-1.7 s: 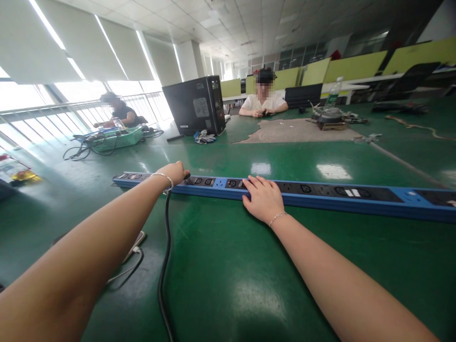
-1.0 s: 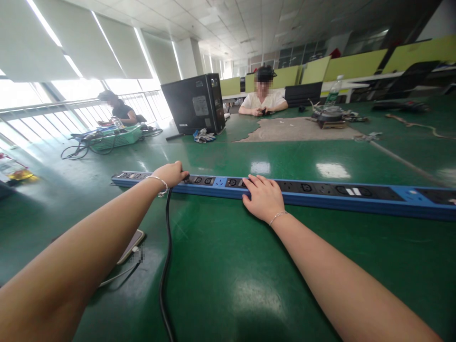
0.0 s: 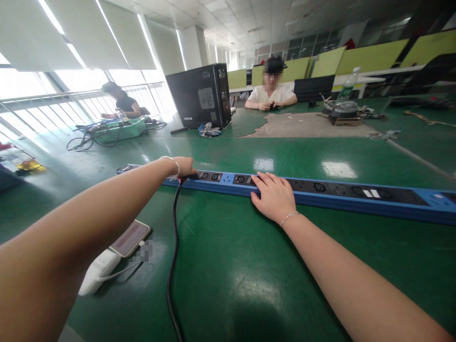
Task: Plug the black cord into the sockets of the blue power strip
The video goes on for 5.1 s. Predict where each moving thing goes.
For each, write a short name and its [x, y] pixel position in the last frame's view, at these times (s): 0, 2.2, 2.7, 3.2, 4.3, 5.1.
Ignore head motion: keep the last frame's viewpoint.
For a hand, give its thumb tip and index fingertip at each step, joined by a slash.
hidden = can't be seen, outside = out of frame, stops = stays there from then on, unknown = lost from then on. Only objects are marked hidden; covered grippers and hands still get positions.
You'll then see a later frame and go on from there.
black power cord with plug: [177, 240] [178, 229] [195, 241] [196, 240] [200, 253] [207, 239]
left hand: [198, 173]/[188, 177] [199, 151]/[191, 161] [223, 170]/[220, 177] [227, 174]/[223, 171] [232, 175]/[225, 173] [219, 172]/[224, 171]
right hand: [254, 192]/[252, 177] [253, 191]/[252, 177] [253, 191]/[252, 177] [253, 191]/[252, 177] [253, 192]/[252, 177] [231, 188]/[230, 171]

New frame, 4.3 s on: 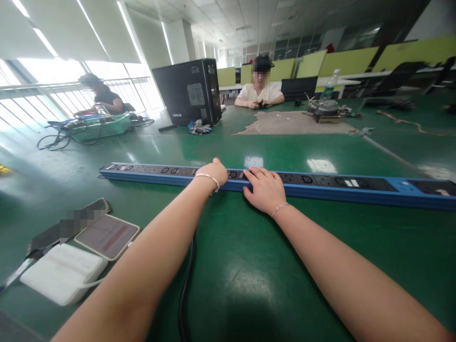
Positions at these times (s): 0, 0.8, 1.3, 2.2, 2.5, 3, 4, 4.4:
black power cord with plug: [194, 249] [200, 234] [202, 232] [221, 227] [282, 236] [277, 238] [259, 241] [259, 241]
left hand: [225, 169]/[217, 168] [211, 168]/[216, 166] stops
right hand: [245, 186]/[244, 171] [223, 182]/[222, 166] [220, 176]/[220, 166] [240, 161]/[245, 155] [268, 167]/[266, 166] [264, 168]/[262, 165] [258, 176]/[258, 167] [258, 176]/[258, 167]

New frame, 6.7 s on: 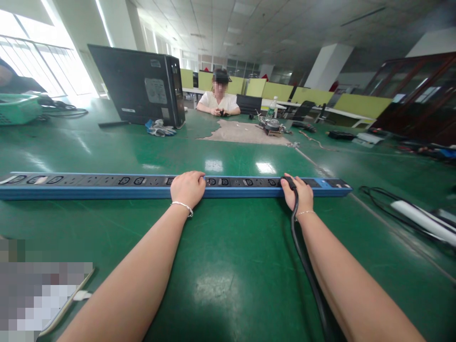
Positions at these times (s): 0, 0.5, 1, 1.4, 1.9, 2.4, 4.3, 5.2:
black power cord with plug: [297, 243] [322, 239] [340, 246] [334, 242] [335, 242] [336, 243] [343, 244] [343, 241]
right hand: [284, 181]/[285, 175] [318, 175]/[310, 171] [330, 179]/[329, 178] [321, 177]/[318, 178] [316, 182]/[316, 179] [323, 179]/[321, 177] [327, 183]/[327, 180] [325, 178]/[324, 173]

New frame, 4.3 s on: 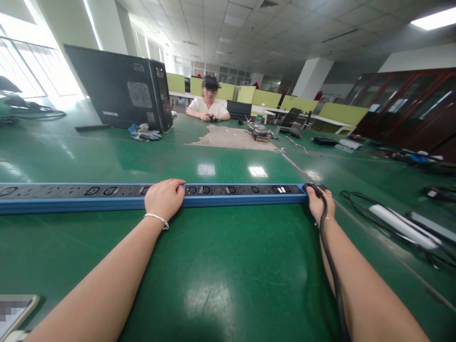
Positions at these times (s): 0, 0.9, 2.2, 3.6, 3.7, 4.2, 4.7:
black power cord with plug: [326, 250] [325, 247] [318, 253] [319, 248] [319, 247] [295, 248] [284, 249]
right hand: [310, 188]/[310, 184] [307, 183]/[306, 179] [300, 188]/[300, 183] unknown

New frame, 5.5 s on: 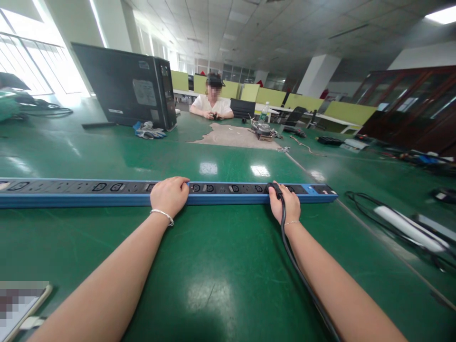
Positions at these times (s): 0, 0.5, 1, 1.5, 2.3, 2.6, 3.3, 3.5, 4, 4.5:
black power cord with plug: [287, 249] [298, 247] [253, 245] [237, 244] [223, 247] [222, 246] [217, 246] [219, 248] [218, 250] [219, 252]
right hand: [271, 189]/[272, 183] [289, 182]/[284, 181] [232, 182]/[230, 177] [220, 180]/[221, 177] [222, 188]/[225, 180] [222, 192]/[224, 181] [230, 197]/[224, 188] [235, 195]/[230, 184] stops

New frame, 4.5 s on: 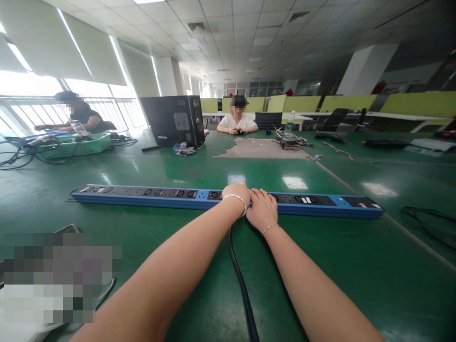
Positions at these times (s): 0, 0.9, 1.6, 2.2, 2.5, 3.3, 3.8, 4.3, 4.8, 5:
black power cord with plug: [234, 256] [235, 257] [186, 255] [187, 255] [190, 258] [191, 259] [195, 255] [128, 255] [137, 260] [140, 261]
left hand: [245, 194]/[242, 191] [245, 186]/[243, 185] [201, 183]/[194, 188] [202, 188]/[199, 188] [204, 190]/[202, 188] [205, 191]/[201, 189] [201, 180]/[196, 179] [161, 179]/[155, 181] [168, 185]/[162, 187] [170, 187]/[164, 187]

